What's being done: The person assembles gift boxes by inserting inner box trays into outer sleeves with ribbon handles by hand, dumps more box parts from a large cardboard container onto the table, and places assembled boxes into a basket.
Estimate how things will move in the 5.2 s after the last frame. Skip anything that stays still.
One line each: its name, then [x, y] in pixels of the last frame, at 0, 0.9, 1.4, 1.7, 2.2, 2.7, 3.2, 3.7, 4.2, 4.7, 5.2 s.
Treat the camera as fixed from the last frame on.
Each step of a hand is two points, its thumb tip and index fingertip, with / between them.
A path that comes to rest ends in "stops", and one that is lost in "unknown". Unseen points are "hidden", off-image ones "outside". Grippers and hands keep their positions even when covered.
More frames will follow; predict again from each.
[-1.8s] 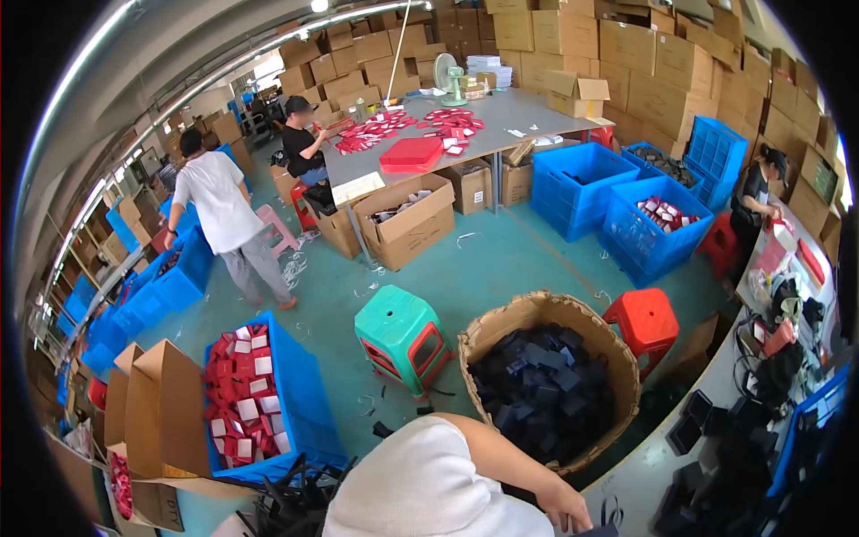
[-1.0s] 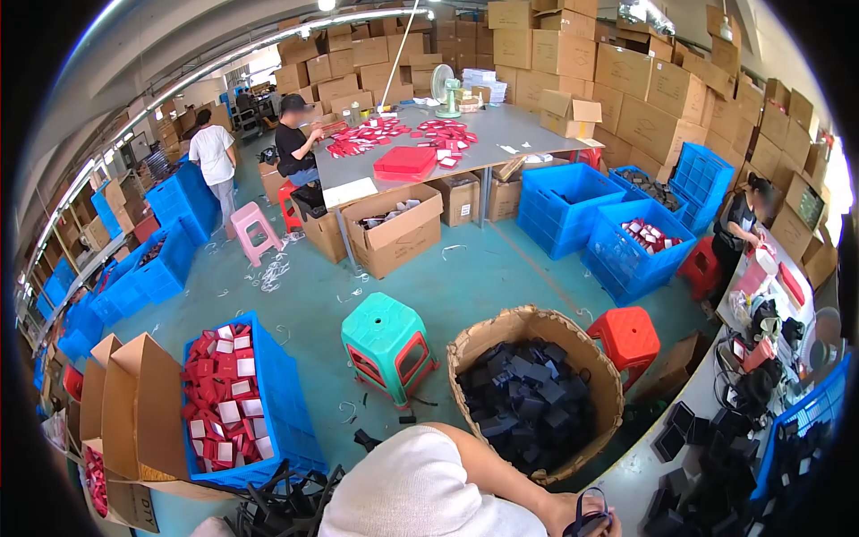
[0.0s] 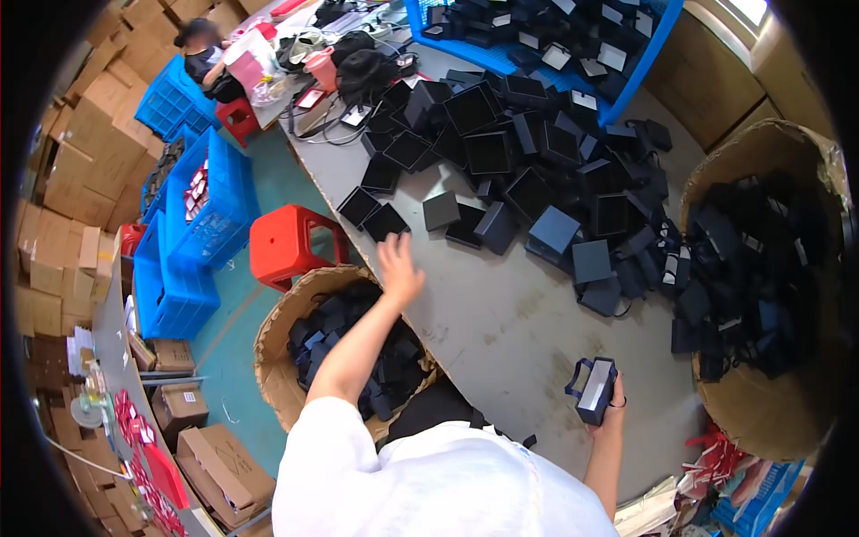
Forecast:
navy box sleeve with ribbon handles: [596, 389] [589, 373] [586, 379] [591, 386] [595, 387] [491, 372] hidden hidden hidden hidden hidden
black-lined inner box tray: [387, 223] [442, 282] [542, 346] [547, 356] [547, 368] hidden hidden hidden hidden hidden hidden
navy box sleeve with ribbon handles: hidden hidden hidden hidden hidden hidden hidden [695, 338] [606, 353] [574, 370] [629, 379]
left hand: [424, 273]/[412, 239] [424, 288]/[468, 271] [536, 372]/[573, 321] [546, 382]/[586, 335] [554, 390]/[594, 347] [489, 379]/[507, 347] [464, 366]/[462, 343] [550, 369]/[557, 349] [609, 394]/[609, 347] [578, 405]/[574, 335] [551, 274]/[583, 240]
right hand: [621, 369]/[600, 364] [617, 356]/[603, 353] [608, 356]/[598, 359] [614, 364]/[605, 366] [619, 366]/[609, 368] [611, 397]/[614, 373] [741, 319]/[742, 329] [698, 330]/[703, 328] [618, 391]/[632, 380] [639, 353]/[639, 343] [656, 364]/[632, 358]

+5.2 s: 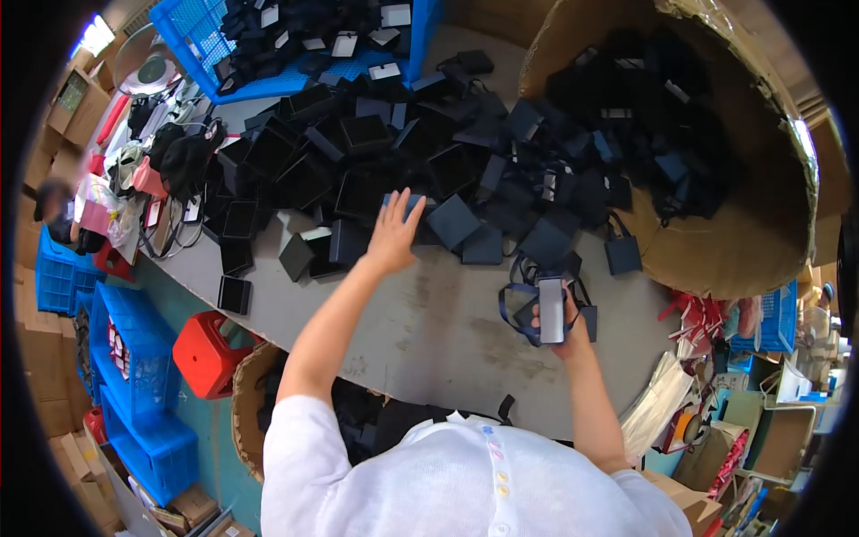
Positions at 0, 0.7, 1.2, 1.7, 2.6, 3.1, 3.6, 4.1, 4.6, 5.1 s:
navy box sleeve with ribbon handles: [552, 310] [529, 324] [513, 334] [458, 363] hidden hidden hidden hidden hidden hidden
black-lined inner box tray: [405, 209] [423, 333] [472, 339] hidden hidden hidden hidden hidden hidden hidden
navy box sleeve with ribbon handles: [525, 320] [525, 320] [525, 320] [525, 320] [473, 344] [486, 321] [527, 314] [523, 322] [516, 334] [472, 356]
black-lined inner box tray: hidden [405, 226] [405, 226] [405, 226] [405, 226] [405, 226] [385, 228] [424, 339] [444, 320] hidden
left hand: [418, 257]/[428, 208] [423, 350]/[409, 307] [468, 368]/[472, 312] [456, 363]/[457, 339] [502, 386]/[477, 314] [481, 340]/[465, 277] [383, 258]/[390, 206] [434, 369]/[435, 331] [449, 353]/[447, 299] [487, 377]/[487, 325]
right hand: [571, 282]/[544, 287] [552, 297]/[539, 300] [529, 304]/[523, 305] [466, 370]/[468, 344] [501, 344]/[501, 312] [500, 287]/[485, 288] [550, 286]/[537, 284] [548, 298]/[533, 296] [547, 308]/[540, 313] [501, 332]/[497, 326]

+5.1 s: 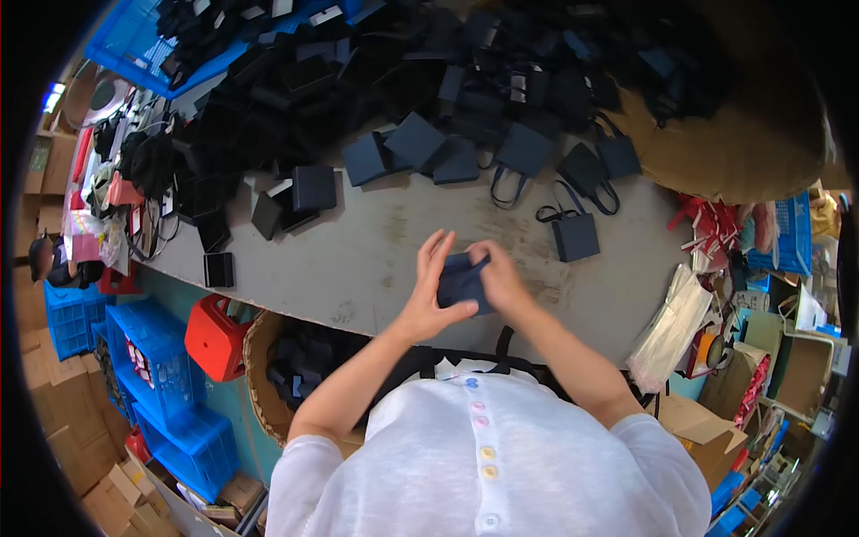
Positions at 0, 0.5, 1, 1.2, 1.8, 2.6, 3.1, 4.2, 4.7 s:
navy box sleeve with ribbon handles: [574, 236] [540, 225] [456, 266] [442, 254] [515, 215] [527, 231] [500, 237] hidden hidden
black-lined inner box tray: [365, 158] [365, 158] [365, 158] [365, 158] [365, 175] [386, 256] [453, 237] hidden hidden
navy box sleeve with ribbon handles: [525, 149] [525, 149] [525, 149] [525, 149] [525, 149] [525, 149] [525, 149] [483, 218] [467, 251]
left hand: [466, 304]/[456, 243] [424, 338]/[410, 299] [476, 292]/[443, 230] [468, 280]/[427, 219] [387, 192]/[347, 149] [371, 284]/[388, 225] [437, 273]/[431, 199] [469, 299]/[434, 255] [489, 277]/[455, 222]
right hand: [480, 251]/[477, 244] [539, 253]/[572, 205] [477, 247]/[464, 217] [487, 205]/[478, 196] [534, 188]/[517, 195] [556, 207]/[536, 216] [526, 205]/[514, 217] [473, 224]/[473, 183] [479, 219]/[469, 205]

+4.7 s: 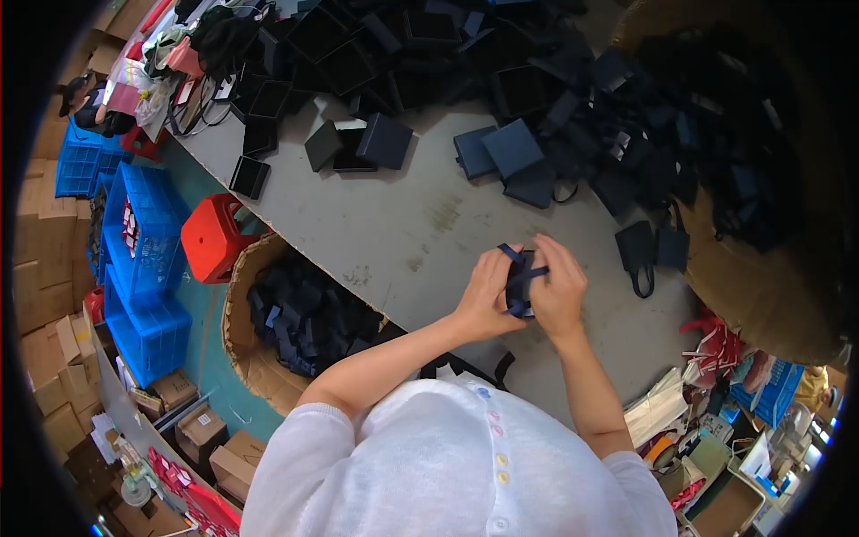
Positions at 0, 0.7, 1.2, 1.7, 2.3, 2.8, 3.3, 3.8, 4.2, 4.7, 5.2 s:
navy box sleeve with ribbon handles: [521, 283] [619, 266] [572, 258] [526, 283] [412, 321] hidden hidden hidden hidden hidden hidden
black-lined inner box tray: hidden hidden [437, 248] [459, 277] hidden hidden hidden hidden hidden hidden hidden
navy box sleeve with ribbon handles: [532, 184] [532, 184] [532, 184] [532, 184] [532, 184] [491, 252] [505, 280] [560, 257] [584, 271] [572, 276] [548, 283]
black-lined inner box tray: [513, 148] [513, 148] [513, 148] [513, 148] [513, 148] [513, 148] [513, 148] [513, 148] [454, 207] [451, 233] [502, 274]
left hand: [528, 316]/[524, 250] [550, 174]/[544, 120] [444, 276]/[423, 223] [448, 312]/[450, 242] [409, 319]/[409, 285] [485, 314]/[463, 248] [520, 322]/[497, 241] [506, 251]/[493, 180] [452, 195]/[445, 199] [428, 247]/[466, 210] [484, 300]/[510, 237]
right hand: [549, 260]/[546, 242] [633, 250]/[614, 243] [593, 230]/[577, 226] [551, 241]/[539, 249] [471, 295]/[468, 252] [495, 284]/[511, 203] [551, 265]/[547, 243] [586, 230]/[570, 229] [613, 250]/[603, 248] [599, 255]/[591, 252] [568, 257]/[565, 254]

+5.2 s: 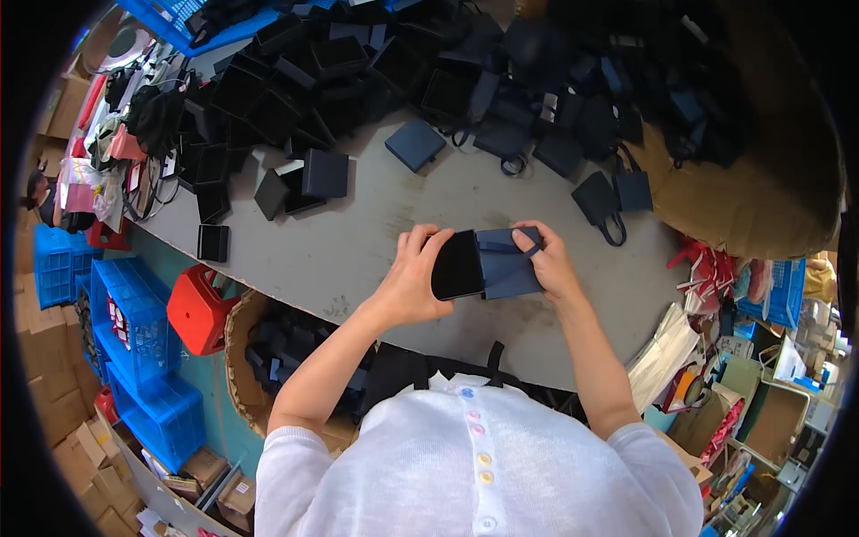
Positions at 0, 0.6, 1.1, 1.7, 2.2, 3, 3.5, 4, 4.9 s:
navy box sleeve with ribbon handles: [509, 262] [510, 274] [451, 299] hidden hidden hidden hidden hidden hidden
navy box sleeve with ribbon handles: [596, 197] [596, 197] [596, 197] [517, 211] [500, 242] [542, 227] [536, 235] [531, 249] [517, 266]
black-lined inner box tray: [415, 144] [415, 144] [415, 144] [415, 144] [415, 144] [420, 136] [448, 228] [494, 238] [494, 257]
left hand: [448, 295]/[454, 229] [460, 310]/[462, 242] [453, 292]/[452, 268] [502, 311]/[501, 281] [524, 277]/[505, 214] [433, 154]/[408, 121] [437, 246]/[454, 196] [484, 268]/[494, 205] [506, 282]/[510, 220]
right hand: [518, 231]/[516, 229] [522, 247]/[519, 244] [477, 300]/[478, 256] [536, 236]/[564, 180] [527, 235]/[526, 202] [566, 195]/[547, 205] [566, 205]/[552, 213] [558, 215]/[546, 222] [534, 246]/[537, 237]

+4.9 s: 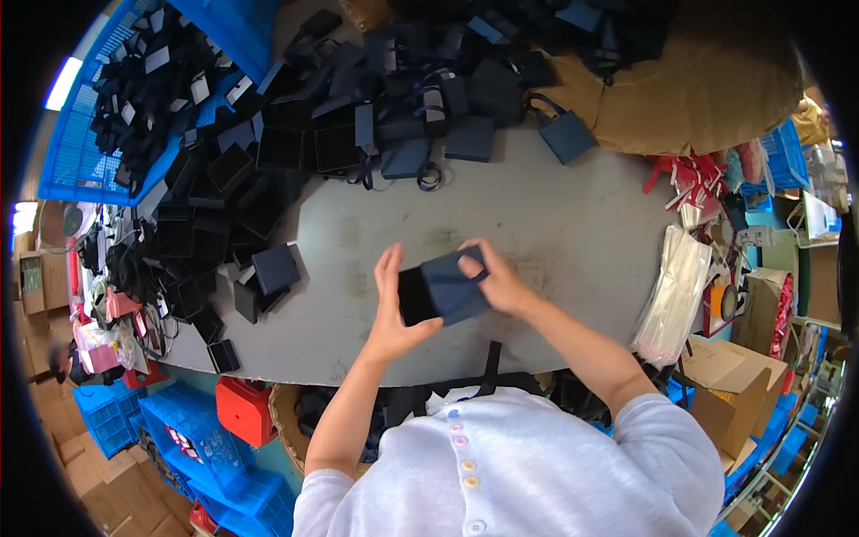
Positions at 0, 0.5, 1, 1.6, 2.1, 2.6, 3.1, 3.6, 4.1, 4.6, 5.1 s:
navy box sleeve with ribbon handles: [456, 286] [349, 413] hidden hidden hidden hidden hidden hidden hidden hidden hidden
navy box sleeve with ribbon handles: [568, 137] [555, 130] [436, 275] [441, 253] [458, 259] [451, 276] [398, 334] hidden hidden hidden hidden
black-lined inner box tray: [275, 268] [275, 268] [275, 268] [275, 268] [318, 285] [376, 309] hidden hidden hidden hidden hidden
navy box sleeve with ribbon handles: [470, 138] [470, 138] [470, 138] [470, 138] [470, 138] [470, 138] [470, 138] [436, 185] [425, 262] [379, 282] [445, 290]
left hand: [441, 313]/[417, 255] [356, 402]/[339, 382] [469, 308]/[420, 244] [348, 286]/[330, 244] [341, 309]/[289, 253] [404, 339]/[353, 276] [410, 367]/[355, 308] [364, 375]/[341, 347] [395, 298]/[375, 257] [407, 319]/[385, 278] [469, 319]/[432, 256]
right hand: [459, 264]/[464, 250] [553, 154]/[577, 113] [465, 277]/[445, 225] [430, 215]/[424, 237] [456, 218]/[461, 229] [440, 236]/[441, 247] [408, 299]/[399, 283] [452, 207]/[450, 158] [452, 239]/[413, 263] [414, 293]/[397, 299] [453, 269]/[452, 249]

